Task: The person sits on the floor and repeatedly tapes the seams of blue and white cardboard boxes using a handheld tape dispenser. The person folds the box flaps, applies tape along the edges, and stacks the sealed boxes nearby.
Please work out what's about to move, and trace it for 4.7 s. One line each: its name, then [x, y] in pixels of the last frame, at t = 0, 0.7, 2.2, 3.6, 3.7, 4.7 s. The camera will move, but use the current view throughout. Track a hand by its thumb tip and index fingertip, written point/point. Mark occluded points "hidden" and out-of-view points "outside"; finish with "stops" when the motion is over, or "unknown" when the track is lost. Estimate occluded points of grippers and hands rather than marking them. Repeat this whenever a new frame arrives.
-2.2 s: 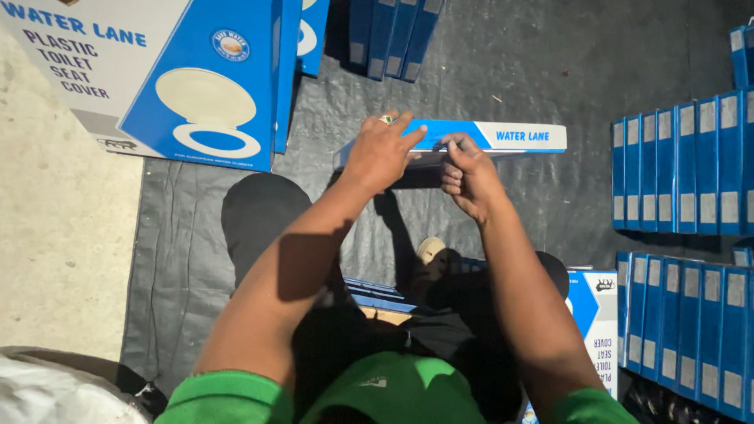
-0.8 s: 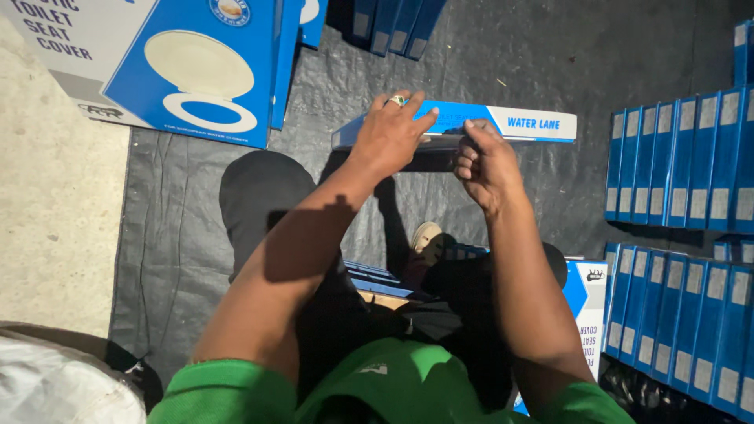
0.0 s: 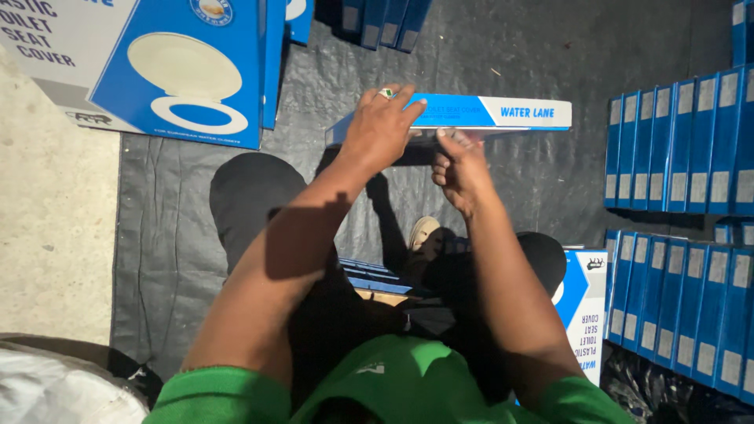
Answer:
sealed blue and white toilet seat box: [451, 121] [450, 124] [450, 127] [456, 135] [455, 135] [507, 183]
left hand: [416, 134]/[424, 102] [416, 135]/[425, 110] [411, 139]/[423, 114] [400, 140]/[413, 109] [394, 134]/[412, 107] [363, 77]/[330, 59]
right hand: [441, 131]/[442, 140] [444, 131]/[451, 144] [435, 133]/[431, 149] [424, 159]/[452, 112] [415, 152]/[447, 109] [577, 267]/[570, 242]

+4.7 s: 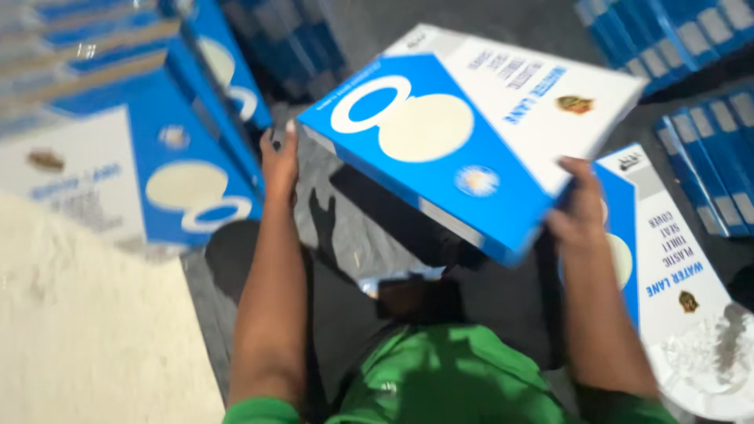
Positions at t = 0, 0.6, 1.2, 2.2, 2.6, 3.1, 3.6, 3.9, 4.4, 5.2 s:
sealed blue and white toilet seat box: [469, 132] [705, 272] [624, 266] [611, 271] [607, 271] [632, 242] stops
open blue and white toilet seat box: [320, 41] [320, 41] [320, 41] [320, 41] [320, 41] [320, 41] [320, 41] outside outside [363, 155]
left hand: [294, 119]/[272, 121] [578, 185]/[576, 162] [526, 207]/[523, 184] [532, 215]/[516, 196] [533, 215]/[515, 195] [513, 174]/[508, 158] [290, 151]/[264, 139] [276, 146]/[250, 139] [317, 130]/[293, 119] [286, 182]/[244, 158]
right hand: [564, 166]/[552, 149] [745, 362]/[753, 357] [666, 328]/[672, 335] [653, 342]/[638, 347] [654, 340]/[643, 346] [668, 305]/[723, 314] [374, 71]/[374, 37] outside [363, 22]/[379, 15] [440, 112]/[463, 91]

